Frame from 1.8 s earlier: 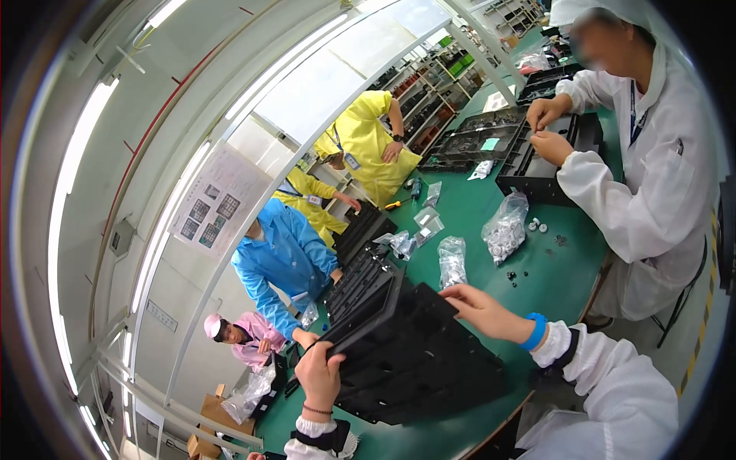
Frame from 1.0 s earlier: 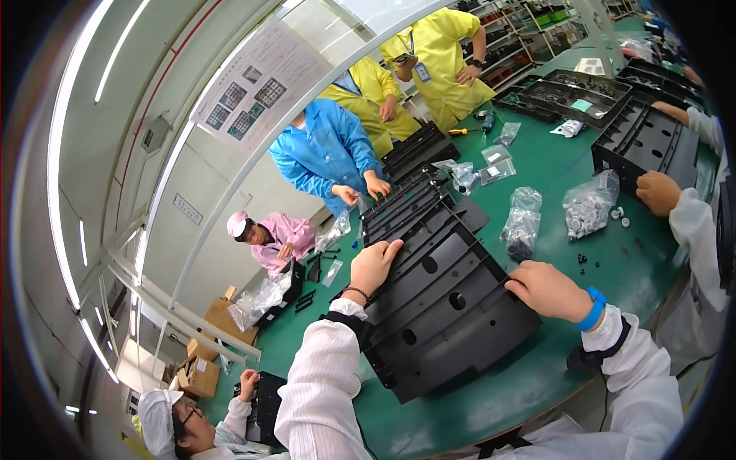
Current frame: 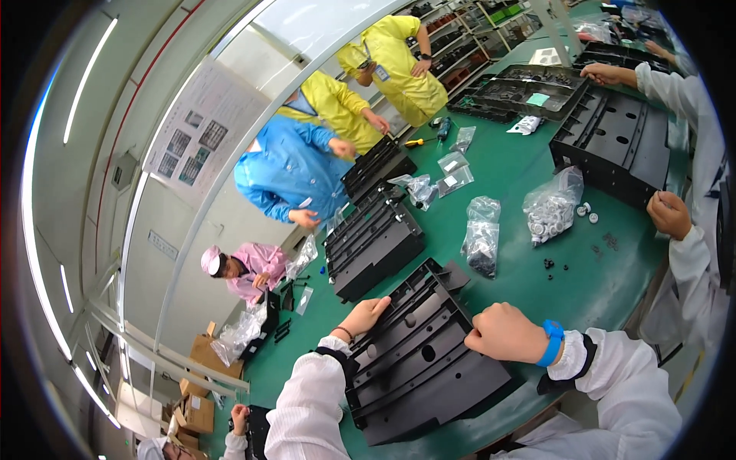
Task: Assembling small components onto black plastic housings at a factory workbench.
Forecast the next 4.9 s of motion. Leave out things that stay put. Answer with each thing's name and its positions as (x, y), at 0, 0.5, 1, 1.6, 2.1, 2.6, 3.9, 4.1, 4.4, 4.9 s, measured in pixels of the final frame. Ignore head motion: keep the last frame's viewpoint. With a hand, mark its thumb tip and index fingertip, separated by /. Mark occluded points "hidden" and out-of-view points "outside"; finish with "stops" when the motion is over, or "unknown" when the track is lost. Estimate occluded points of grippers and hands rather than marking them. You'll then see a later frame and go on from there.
left hand: (387, 299)/(383, 309) (415, 381)/(402, 358) (342, 431)/(316, 427) (333, 429)/(313, 415) (335, 420)/(323, 416) (326, 440)/(325, 436) (338, 451)/(326, 438) (322, 445)/(312, 434) (306, 415)/(304, 406) (337, 393)/(334, 387)
right hand: (472, 335)/(488, 335) (494, 315)/(504, 317) (516, 301)/(529, 307) (537, 283)/(550, 295) (570, 264)/(573, 260) (550, 233)/(552, 228) (558, 188)/(558, 163) (552, 198)/(554, 170) (561, 187)/(568, 181) (560, 200)/(556, 196)

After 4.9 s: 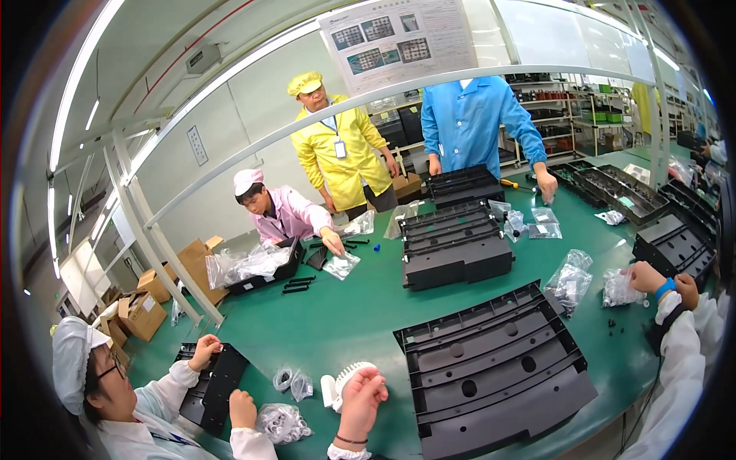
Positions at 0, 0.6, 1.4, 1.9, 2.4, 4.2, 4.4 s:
left hand: (376, 379)/(375, 372) (376, 387)/(372, 384) (368, 387)/(347, 370) (376, 393)/(373, 384) (419, 442)/(420, 438) (427, 435)/(423, 431) (423, 435)/(421, 431)
right hand: (627, 283)/(625, 279) (640, 276)/(640, 273) (639, 257)/(641, 259) (603, 300)/(601, 294) (441, 440)/(434, 432) stops

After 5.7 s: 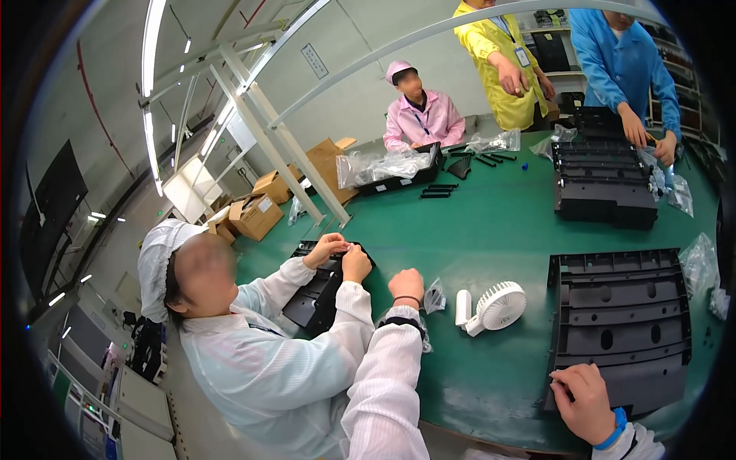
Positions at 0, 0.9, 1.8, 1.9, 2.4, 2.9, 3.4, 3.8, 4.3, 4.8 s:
left hand: (412, 278)/(413, 281) (414, 279)/(406, 276) (411, 275)/(410, 266) (435, 295)/(433, 285) (539, 378)/(543, 368) (544, 387)/(551, 373) (548, 384)/(552, 375) (546, 385)/(550, 375) (550, 383)/(555, 371) (455, 325)/(457, 318)

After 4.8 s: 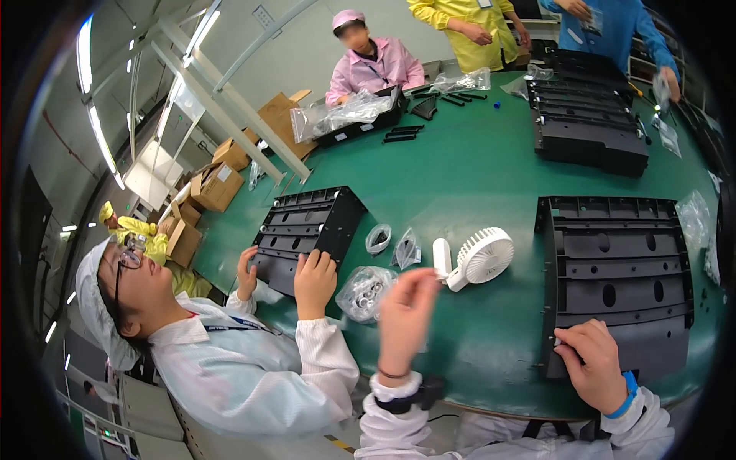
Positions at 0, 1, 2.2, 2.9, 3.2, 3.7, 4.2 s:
small black pin: hidden hidden (514, 350) (529, 398) (529, 383) (529, 358) (553, 338)
left hand: (438, 281)/(439, 272) (413, 239)/(411, 242) (511, 330)/(519, 323) (515, 390)/(522, 376) (518, 416)/(527, 399) (525, 366)/(525, 354) (546, 346)/(546, 333)
right hand: (564, 348)/(564, 332) (564, 347)/(564, 332) (560, 356)/(558, 336) (567, 366)/(562, 343) (565, 359)/(561, 332) (561, 353)/(559, 333) (564, 348)/(567, 336)

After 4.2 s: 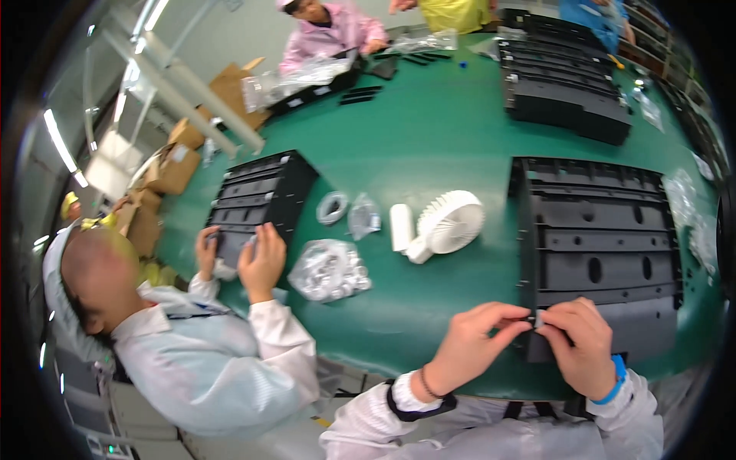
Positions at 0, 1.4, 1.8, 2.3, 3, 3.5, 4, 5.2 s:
left hand: (523, 327)/(522, 312) (522, 322)/(527, 307) (517, 327)/(523, 313) (512, 326)/(512, 301) (515, 349)/(519, 330) (495, 316)/(496, 312) (489, 302)/(486, 289) (498, 304)/(500, 295)
right hand: (544, 330)/(548, 318) (544, 329)/(547, 318) (537, 331)/(541, 318) (537, 334)/(541, 319) (530, 336)/(534, 319) (514, 340)/(516, 323) (515, 338)/(516, 323) unknown

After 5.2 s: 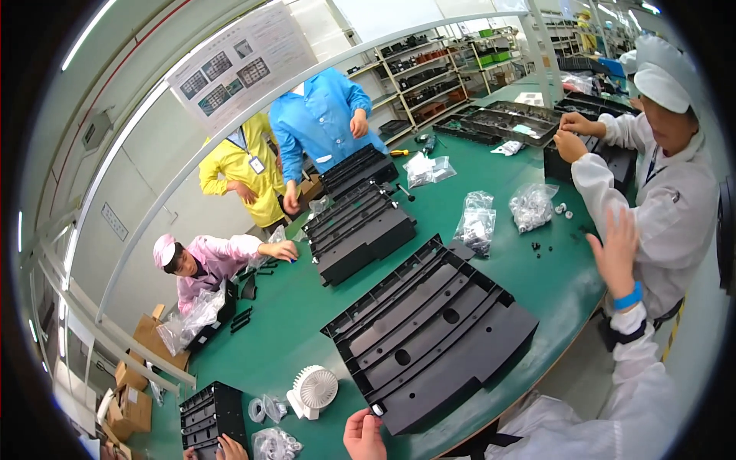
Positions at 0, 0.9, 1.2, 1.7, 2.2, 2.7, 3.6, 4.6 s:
left hand: (366, 418)/(366, 412) (364, 418)/(366, 417) (360, 419)/(360, 416) (358, 427)/(357, 424) (370, 420)/(373, 419) (383, 422)/(383, 419) (387, 426)/(381, 420) (376, 424)/(370, 421)
right hand: (588, 242)/(600, 219) (491, 268)/(481, 275) (449, 229)/(430, 223) (427, 228)/(408, 218) (431, 410)/(434, 394) (392, 422)/(389, 414) (391, 418)/(394, 415) (381, 422)/(387, 417)

